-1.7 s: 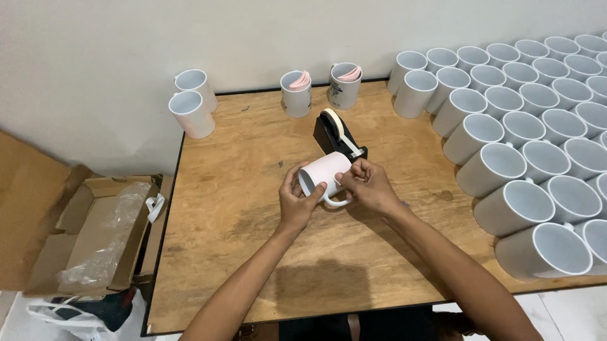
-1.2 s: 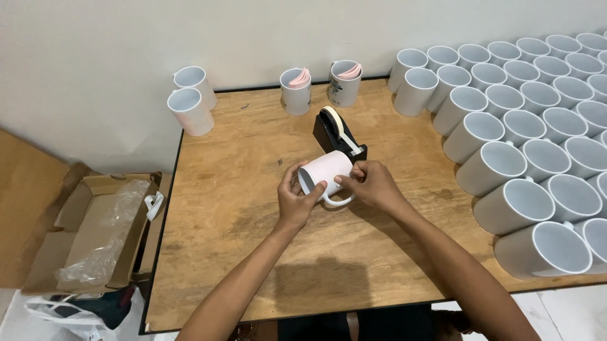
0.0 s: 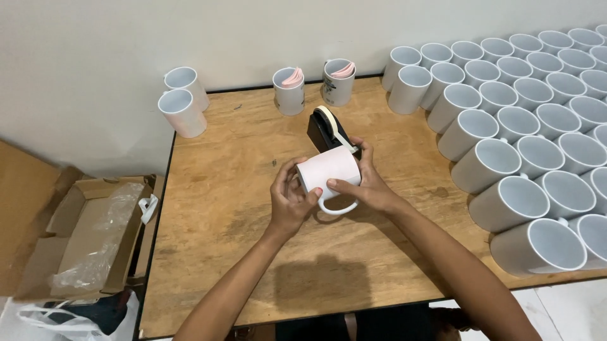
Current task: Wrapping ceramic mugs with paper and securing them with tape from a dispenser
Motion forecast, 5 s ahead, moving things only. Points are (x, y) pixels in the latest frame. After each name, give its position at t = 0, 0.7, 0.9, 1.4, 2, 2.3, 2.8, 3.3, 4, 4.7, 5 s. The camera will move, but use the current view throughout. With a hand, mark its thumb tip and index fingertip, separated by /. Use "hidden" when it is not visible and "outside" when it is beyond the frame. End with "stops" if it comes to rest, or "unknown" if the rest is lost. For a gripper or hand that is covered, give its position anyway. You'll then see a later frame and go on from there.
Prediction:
white mug wrapped in pink paper: (329, 174) (322, 168) (323, 169) (323, 168) (319, 183) (313, 189) (313, 214) (313, 215) (314, 222) stops
left hand: (323, 189)/(305, 160) (317, 185)/(295, 162) (322, 189)/(295, 165) (321, 191)/(293, 165) (301, 170)/(305, 154) (298, 169)/(305, 162) (317, 191)/(325, 185) (319, 190)/(327, 189) (324, 197)/(331, 197) (324, 200)/(336, 197) (323, 201)/(336, 196)
right hand: (330, 186)/(351, 140) (339, 174)/(348, 145) (337, 181)/(354, 141) (344, 177)/(358, 143) (335, 160)/(328, 167) (325, 176)/(322, 169) (348, 144)/(348, 141) (350, 148)/(357, 143) (350, 191)/(354, 180) (321, 211)/(339, 192) (319, 213)/(341, 195)

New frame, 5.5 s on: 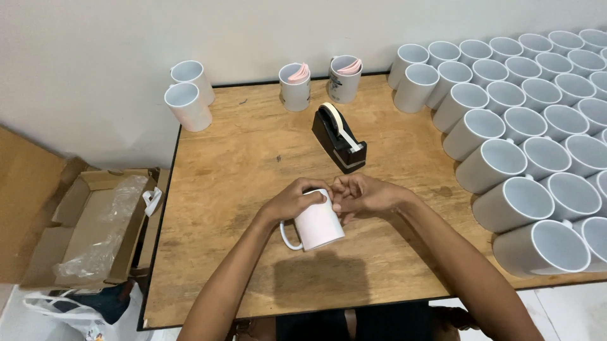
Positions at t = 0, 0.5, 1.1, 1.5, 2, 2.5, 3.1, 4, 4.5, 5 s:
white mug wrapped in pink paper: (318, 223) (318, 223) (319, 222) (319, 222) (312, 205) (240, 152) (178, 137) stops
left hand: (327, 199)/(336, 197) (327, 199)/(335, 200) (328, 198)/(336, 198) (326, 197)/(336, 197) (314, 185)/(322, 177) (162, 148)/(144, 131) (194, 162)/(158, 144) (195, 151)/(166, 141) (199, 152)/(160, 141) (200, 157)/(142, 127)
right hand: (327, 208)/(342, 194) (321, 199)/(340, 188) (323, 213)/(337, 192) (323, 207)/(337, 190) (318, 196)/(317, 181) (237, 174)/(247, 131) (167, 158)/(178, 115) (168, 154)/(188, 116) (167, 155)/(185, 118) (207, 162)/(220, 127)

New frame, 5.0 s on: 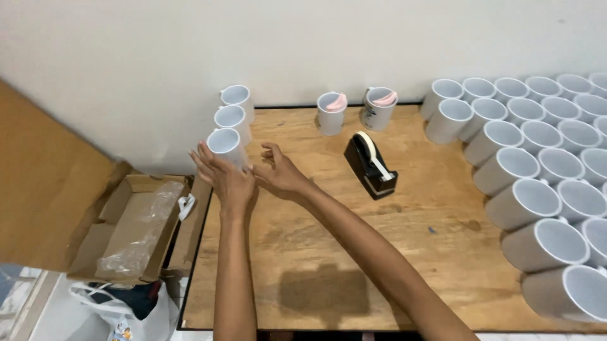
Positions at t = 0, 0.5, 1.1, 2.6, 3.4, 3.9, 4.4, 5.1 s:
white ceramic mug: (449, 121) (449, 121) (453, 119) (331, 195) (335, 201) (336, 196) stops
pink paper sheet: hidden hidden hidden (335, 109) (337, 202) (330, 194) (336, 199) (340, 208)
left hand: (245, 173)/(202, 144) (433, 141)/(440, 112) (435, 139)/(445, 128) (316, 181)/(322, 181) (313, 179)/(327, 189) (325, 187)/(334, 181) (333, 195)/(339, 186) (322, 198)/(333, 182)
right hand: (251, 178)/(264, 146) (444, 123)/(449, 114) (451, 138)/(474, 123) (345, 105)/(337, 106) (344, 179)/(319, 176) (333, 199)/(330, 190) (334, 215)/(333, 206) (351, 223)/(360, 205)

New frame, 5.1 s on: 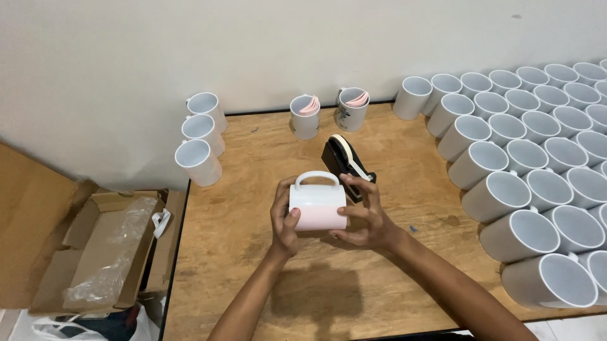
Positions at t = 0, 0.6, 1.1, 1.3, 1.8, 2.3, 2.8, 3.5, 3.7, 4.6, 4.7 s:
white ceramic mug: (317, 205) (315, 203) (321, 197) (326, 198) (324, 200) (325, 202) (324, 200) (324, 196) stops
pink paper sheet: (318, 217) (316, 213) (321, 195) (326, 193) (324, 195) (325, 196) (323, 193) (322, 190) (322, 190) (327, 188) (328, 189)
left hand: (298, 210)/(309, 190) (296, 200)/(309, 185) (306, 198)/(294, 177) (314, 207)/(305, 172) (314, 209)/(307, 176) (313, 211)/(305, 182) (314, 207)/(304, 180) (317, 205)/(302, 179) (318, 205)/(303, 180) (324, 204)/(305, 180) (327, 206)/(306, 180)
right hand: (330, 231)/(338, 212) (330, 231)/(336, 203) (333, 216)/(339, 178) (340, 214)/(343, 174) (338, 214)/(341, 176) (342, 214)/(343, 179) (366, 169)/(366, 164) (370, 172)/(371, 171) (373, 187)/(379, 178) (337, 202)/(353, 203) (333, 201)/(349, 204)

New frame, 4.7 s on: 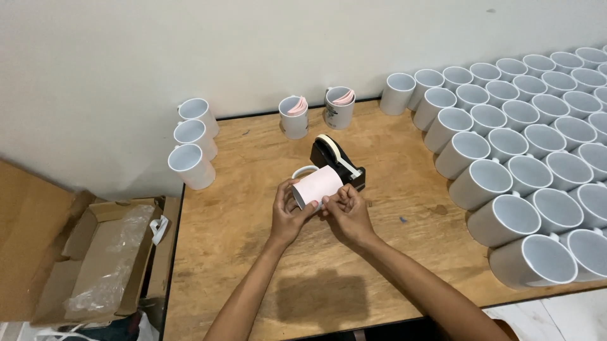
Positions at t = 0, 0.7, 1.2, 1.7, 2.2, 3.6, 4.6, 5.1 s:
white ceramic mug: (317, 189) (321, 189) (332, 194) (332, 193) (333, 193) (317, 210) (316, 224) (316, 224)
pink paper sheet: (318, 186) (318, 183) (328, 190) (330, 190) (332, 191) (315, 215) (311, 231) (312, 230)
left hand: (318, 202)/(297, 178) (313, 197)/(294, 177) (328, 206)/(307, 186) (330, 211)/(305, 189) (330, 216)/(305, 192) (301, 193)/(305, 182) (309, 203)/(318, 196) (310, 203)/(319, 195)
right hand: (323, 197)/(339, 199) (321, 205)/(350, 178) (342, 189)/(359, 173) (341, 205)/(361, 175) (342, 208)/(360, 179) (336, 208)/(336, 199) (353, 169)/(356, 170) (363, 185)/(372, 180)

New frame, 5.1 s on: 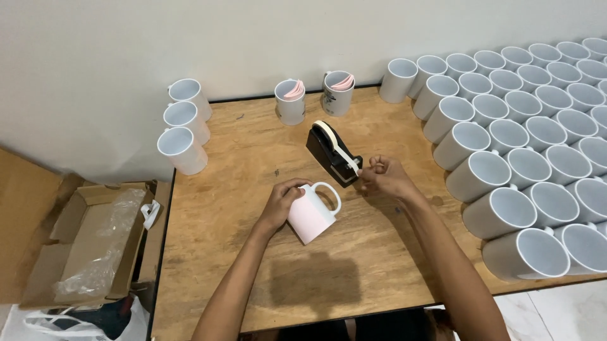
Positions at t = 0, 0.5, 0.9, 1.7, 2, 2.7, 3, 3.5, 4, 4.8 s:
white ceramic mug: (311, 213) (311, 215) (308, 224) (309, 225) (308, 225) (311, 224) stops
pink paper sheet: (307, 219) (306, 219) (304, 227) (305, 228) (305, 228) (307, 227) stops
left hand: (305, 191)/(315, 183) (312, 192)/(322, 187) (317, 201)/(327, 199) stops
right hand: (360, 174)/(369, 169) (367, 180)/(370, 166) (316, 219)/(328, 200) (316, 224)/(333, 204) (316, 222)/(328, 205) (322, 220)/(324, 200) (320, 218)/(324, 198) (322, 221)/(326, 200) (319, 216)/(327, 199) (317, 212)/(323, 201)

